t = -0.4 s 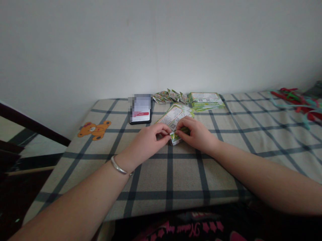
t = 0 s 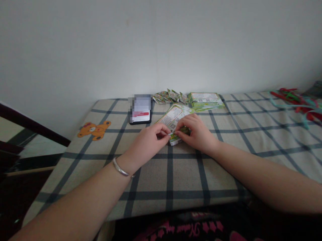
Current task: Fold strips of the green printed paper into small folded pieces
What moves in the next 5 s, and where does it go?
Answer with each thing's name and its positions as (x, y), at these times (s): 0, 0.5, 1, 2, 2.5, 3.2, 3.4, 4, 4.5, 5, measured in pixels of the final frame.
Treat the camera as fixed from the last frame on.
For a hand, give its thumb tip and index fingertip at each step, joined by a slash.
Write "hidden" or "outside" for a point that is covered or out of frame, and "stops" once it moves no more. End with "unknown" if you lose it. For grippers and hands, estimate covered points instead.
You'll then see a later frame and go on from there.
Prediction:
green and white printed paper strip: (174, 138) (175, 134) (174, 135) (174, 132) (174, 131) (174, 132) (174, 134) (175, 135) (177, 130) (176, 130)
left hand: (169, 136)/(170, 135) (168, 133)/(168, 132) (167, 131)/(167, 127) (170, 130)/(169, 125) (168, 129)/(167, 123) (168, 129)/(167, 126) (166, 131)/(169, 127) (168, 133)/(167, 126) (171, 131)/(169, 132) (170, 130)/(168, 132)
right hand: (177, 132)/(178, 132) (177, 132)/(178, 130) (176, 132)/(181, 131) (177, 129)/(179, 127) (178, 128)/(180, 123) (178, 128)/(183, 127) (179, 130)/(182, 130) (177, 132)/(178, 133) (183, 127)/(183, 129) (181, 128)/(182, 130)

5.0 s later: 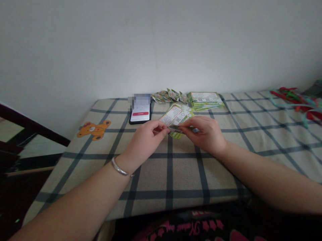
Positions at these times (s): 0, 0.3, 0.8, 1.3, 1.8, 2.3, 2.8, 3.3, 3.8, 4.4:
green and white printed paper strip: (176, 129) (178, 128) (177, 129) (177, 129) (177, 130) (175, 134) (173, 129) (172, 130) (173, 133) (172, 135)
left hand: (169, 130)/(168, 131) (166, 128)/(165, 130) (171, 129)/(170, 128) (171, 130)/(170, 133) (172, 131)/(170, 135) (169, 130)/(170, 132) (166, 125)/(166, 126) (166, 126)/(167, 122) (164, 128)/(167, 127) (164, 131)/(166, 131)
right hand: (180, 128)/(181, 129) (184, 125)/(184, 127) (183, 125)/(183, 128) (183, 126)/(184, 128) (181, 127)/(182, 129) (176, 131)/(177, 132) (177, 128)/(178, 121) (176, 128)/(181, 124) (177, 130)/(180, 128) (176, 132)/(179, 132)

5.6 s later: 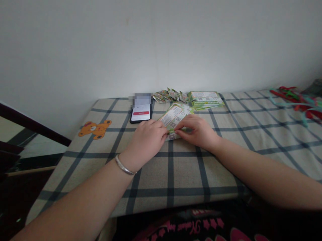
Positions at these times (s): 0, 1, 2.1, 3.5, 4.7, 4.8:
green and white printed paper strip: (172, 135) (169, 136) (172, 136) (173, 126) (170, 121) (170, 121)
left hand: (167, 135)/(166, 135) (165, 137)/(167, 134) (165, 133)/(168, 128) (166, 122)/(167, 129) (168, 127)/(164, 135) (168, 129)/(164, 136)
right hand: (177, 131)/(176, 132) (174, 142)/(168, 142) (175, 135)/(173, 128) (181, 124)/(179, 121) (178, 137)/(170, 134) (177, 139)/(169, 135)

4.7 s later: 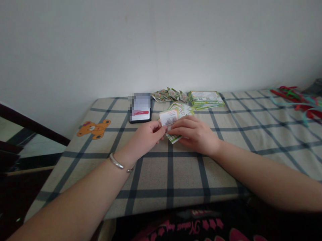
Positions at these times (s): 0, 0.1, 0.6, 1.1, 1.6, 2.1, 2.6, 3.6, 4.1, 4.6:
green and white printed paper strip: (170, 120) (170, 121) (171, 123) (173, 127) (174, 129) (175, 129) (174, 130) stops
left hand: (167, 127)/(164, 135) (168, 129)/(163, 136) (169, 129)/(166, 136) (169, 135)/(168, 142) (173, 134)/(177, 133) (171, 130)/(171, 139) (169, 128)/(168, 136) (168, 127)/(170, 121) (169, 126)/(170, 124) (164, 126)/(167, 124)
right hand: (178, 137)/(169, 134) (177, 139)/(168, 135) (177, 135)/(170, 135) (178, 127)/(179, 128) (177, 129)/(178, 130) (176, 127)/(179, 125) (176, 128)/(180, 123) (175, 125)/(182, 120) (175, 124)/(183, 121) (176, 126)/(180, 123)

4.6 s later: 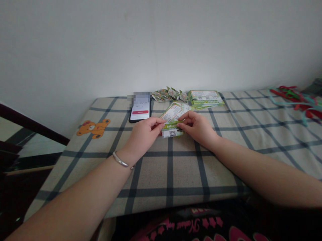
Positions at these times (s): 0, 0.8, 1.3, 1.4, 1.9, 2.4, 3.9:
green and white printed paper strip: (172, 130) (172, 133) (172, 133) (172, 134) (173, 134) (168, 135) (168, 136)
left hand: (163, 125)/(166, 124) (166, 129)/(166, 130) (166, 129)/(165, 129) (166, 129)/(165, 131) (166, 135)/(164, 135) (164, 134)/(163, 136) (164, 138)/(163, 135)
right hand: (176, 125)/(179, 122) (176, 130)/(178, 129) (177, 130)/(177, 129) (176, 130)/(176, 129) (179, 125)/(176, 127) (173, 141)/(167, 141) (175, 143)/(169, 144)

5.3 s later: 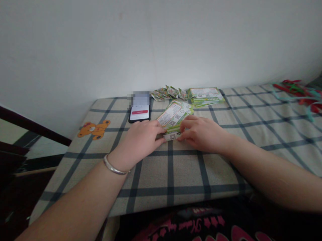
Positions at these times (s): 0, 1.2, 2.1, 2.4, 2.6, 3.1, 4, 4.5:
green and white printed paper strip: (172, 135) (172, 132) (173, 124) (172, 126) stops
left hand: (165, 139)/(165, 134) (166, 140)/(167, 122) (168, 134)/(171, 128) (172, 141)/(173, 130) (169, 140)/(170, 133) (165, 137)/(169, 133) (168, 137)/(172, 129) (164, 132)/(168, 129)
right hand: (184, 139)/(179, 142) (181, 137)/(174, 122) (184, 128)/(181, 129) (186, 128)/(181, 131) (187, 128)/(182, 131) (189, 128)/(183, 132) (181, 137)/(177, 139) (185, 136)/(181, 141)

